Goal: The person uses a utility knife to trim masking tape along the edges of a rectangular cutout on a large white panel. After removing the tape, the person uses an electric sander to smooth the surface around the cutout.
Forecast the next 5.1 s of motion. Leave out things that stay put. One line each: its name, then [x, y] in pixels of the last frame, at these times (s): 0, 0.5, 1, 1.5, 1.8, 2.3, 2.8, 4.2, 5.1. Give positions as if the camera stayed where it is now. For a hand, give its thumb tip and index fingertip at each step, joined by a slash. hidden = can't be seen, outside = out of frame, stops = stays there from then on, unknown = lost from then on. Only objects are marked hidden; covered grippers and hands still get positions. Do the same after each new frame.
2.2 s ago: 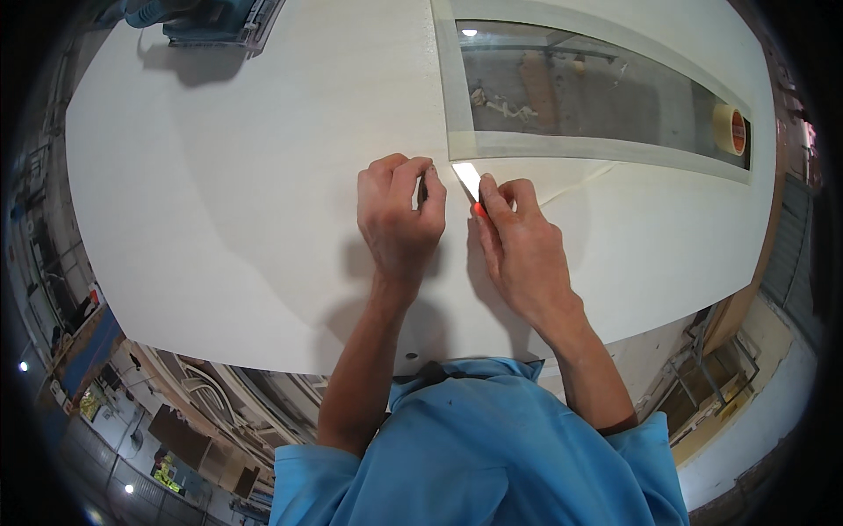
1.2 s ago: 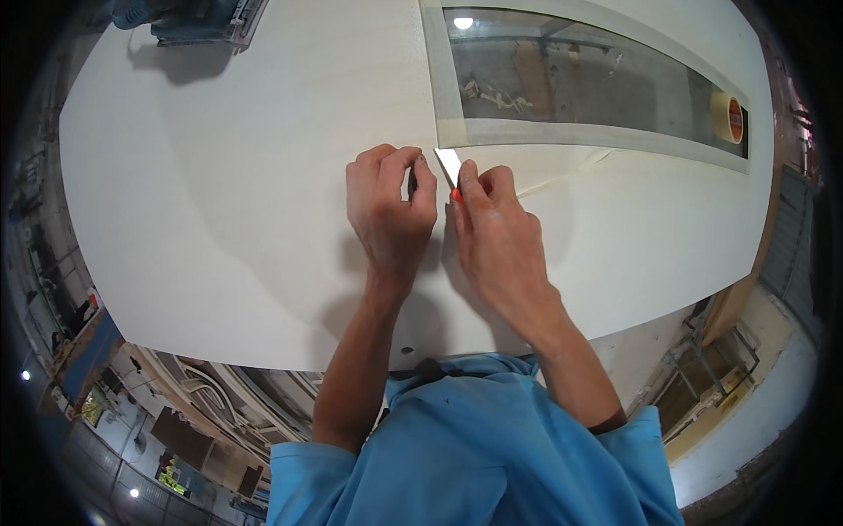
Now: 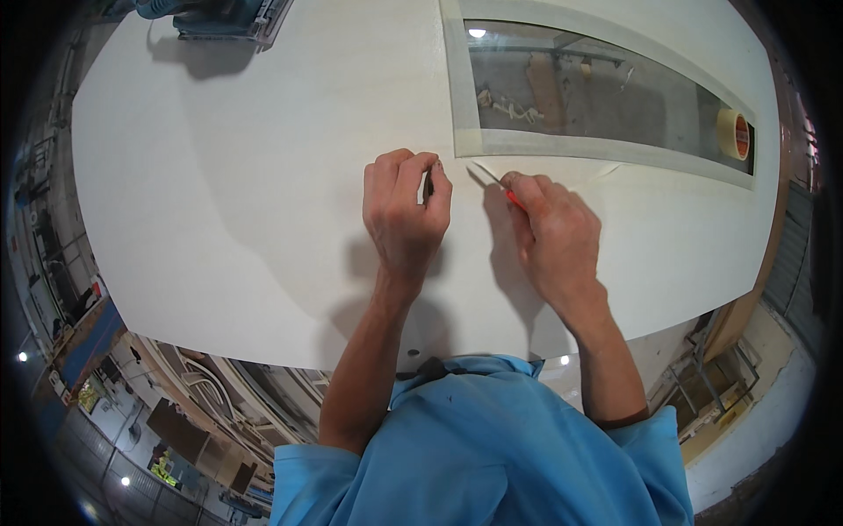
orange utility knife: [514, 197] [552, 186] [570, 152] [564, 176] [556, 176] [560, 172] [559, 177] [558, 190] [532, 237]
right hand: [516, 208]/[508, 183] [527, 183]/[512, 168] [531, 154]/[503, 148] [535, 174]/[519, 164] [532, 177]/[518, 168] [533, 168]/[514, 159] [529, 177]/[512, 170] [525, 179]/[517, 174] [504, 187]/[516, 191]

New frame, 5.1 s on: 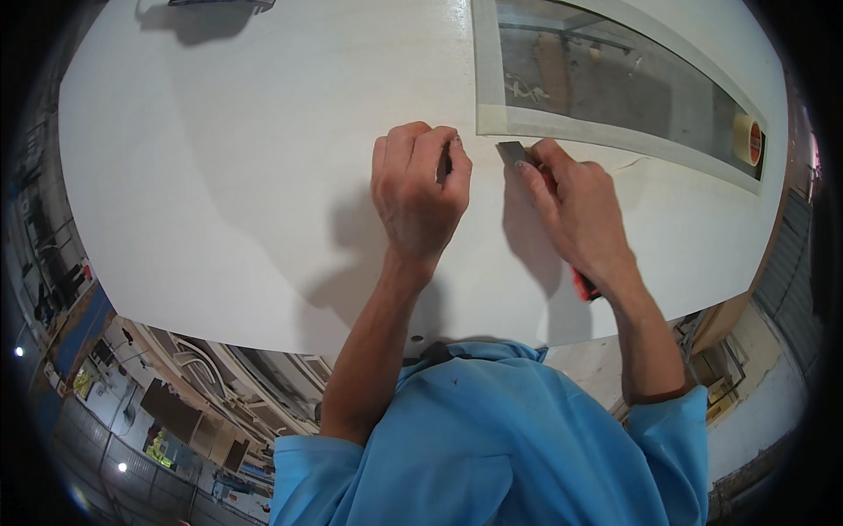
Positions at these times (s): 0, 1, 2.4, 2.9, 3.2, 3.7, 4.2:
orange utility knife: [551, 224] [532, 232] stops
right hand: [524, 169]/[534, 174] [510, 163]/[517, 186] [511, 162]/[518, 187] [516, 164]/[521, 189] [513, 162]/[520, 191] [510, 163]/[514, 186] [512, 166]/[516, 185]

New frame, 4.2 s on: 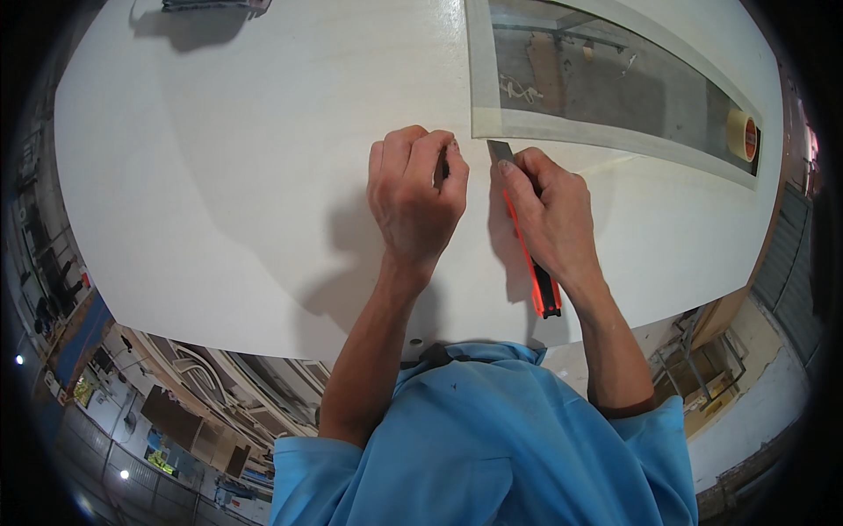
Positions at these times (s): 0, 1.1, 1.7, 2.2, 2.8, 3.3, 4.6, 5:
orange utility knife: [524, 237] [525, 236] [524, 239] [568, 179] [566, 179] [582, 168] [574, 171] [570, 179]
left hand: [449, 150]/[448, 140] [447, 148]/[447, 139] [448, 149]/[447, 139] [446, 149]/[446, 140] [215, 315]/[138, 295] [76, 379]/[38, 307] [438, 149]/[438, 139] [435, 148]/[438, 138]
right hand: [507, 168]/[511, 187] [510, 166]/[516, 185] [501, 173]/[504, 182] [535, 167]/[526, 158] [535, 165]/[530, 157] [539, 153]/[519, 146] [532, 161]/[525, 159] [530, 165]/[527, 161]

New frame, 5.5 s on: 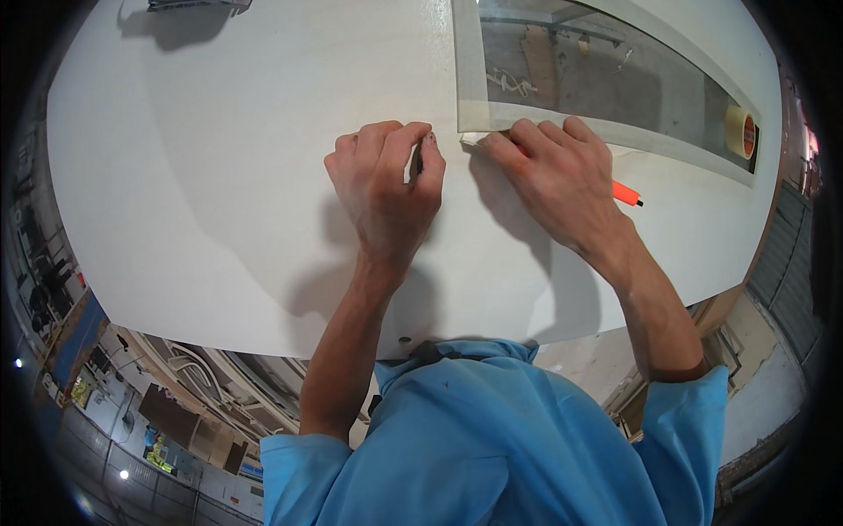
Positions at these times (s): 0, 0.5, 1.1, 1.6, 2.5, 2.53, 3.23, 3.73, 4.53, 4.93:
orange utility knife: [558, 168] [562, 175] [590, 191] [577, 199] [539, 229] [540, 229] [730, 318] [755, 341] [776, 369] [772, 384]
thin strip of masking tape: [622, 155] [622, 155] [547, 190] [549, 188] [600, 183] [602, 184] [751, 257] [769, 269] [775, 277] [772, 315]
left hand: [425, 146]/[426, 132] [464, 151]/[452, 141] [437, 148]/[432, 144] [438, 144]/[435, 139] [425, 150]/[432, 138] [424, 146]/[430, 135] [378, 122]/[371, 115] [344, 133]/[328, 121] [337, 152]/[318, 141] [354, 281]/[336, 273]
right hand: [511, 162]/[507, 153] [541, 170]/[543, 156] [572, 180]/[572, 172] [563, 184]/[559, 183] [526, 222]/[540, 200] [529, 219]/[543, 200] [761, 289]/[754, 296] [791, 335]/[789, 333] [792, 382]/[788, 383] [784, 398]/[783, 398]

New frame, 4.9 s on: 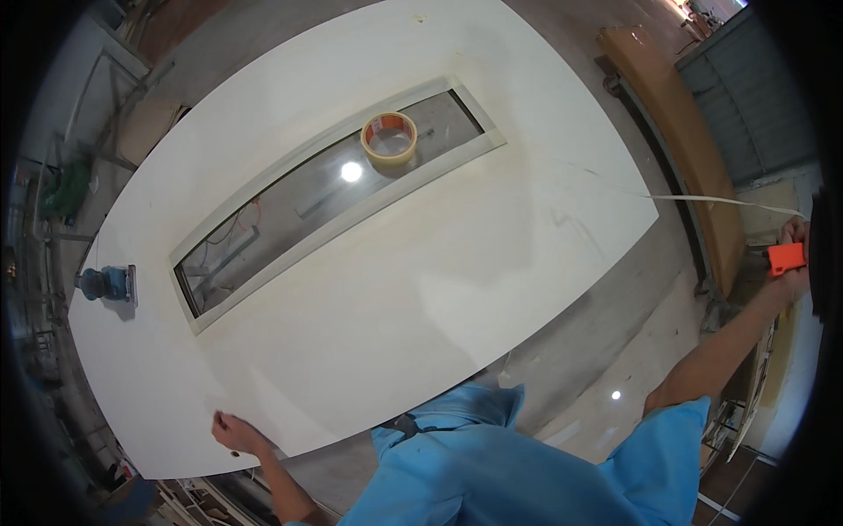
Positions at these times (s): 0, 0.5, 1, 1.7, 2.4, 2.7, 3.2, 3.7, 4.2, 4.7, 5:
orange utility knife: [789, 256] [630, 240] [540, 171] [559, 174] [557, 172] [561, 171] [575, 168] [584, 158] [571, 198] [471, 358] [404, 363]
thin strip of masking tape: [711, 200] [629, 178] [582, 167] [603, 170] [606, 172] [604, 177] [610, 188] [571, 216] [513, 255] [434, 303] [424, 281]
left hand: [219, 415]/[217, 414] [327, 325]/[324, 318] [394, 209]/[399, 195] [453, 177]/[464, 166] [455, 172]/[461, 168] [411, 196]/[416, 192] [316, 256]/[321, 246] [247, 311]/[247, 297] [209, 336]/[206, 325] [191, 360]/[185, 352] [360, 377]/[345, 339]

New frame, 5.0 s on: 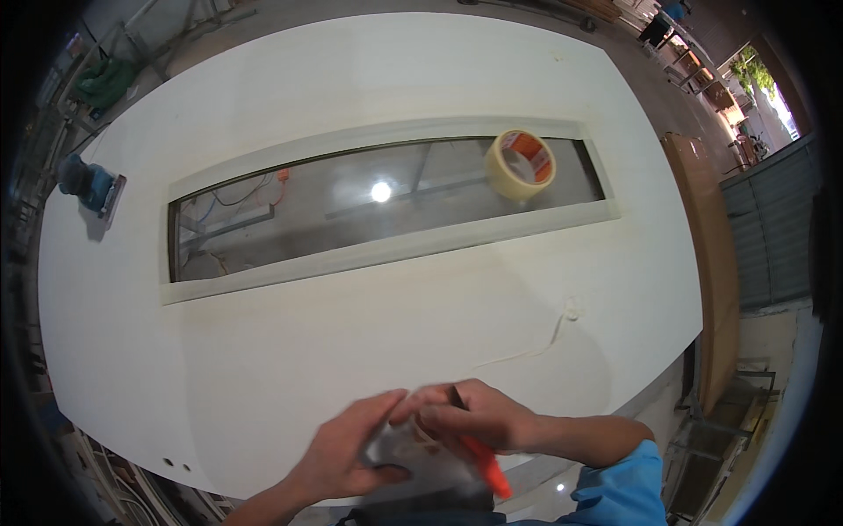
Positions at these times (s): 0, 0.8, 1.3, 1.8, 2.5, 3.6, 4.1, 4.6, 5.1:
orange utility knife: [479, 450] [639, 296] [625, 360] [618, 237] [621, 230] [629, 210] [627, 220] [620, 252] [619, 249]
left hand: [392, 447]/[388, 394] outside outside outside outside [475, 330]/[489, 304] [549, 268]/[560, 251] stops
right hand: [417, 408]/[402, 421] [642, 240]/[617, 255] [620, 342]/[604, 363] [610, 243]/[621, 227] [606, 238]/[605, 223] [603, 225]/[611, 218] [603, 231]/[611, 223] [607, 260]/[603, 246] [609, 261]/[597, 232]

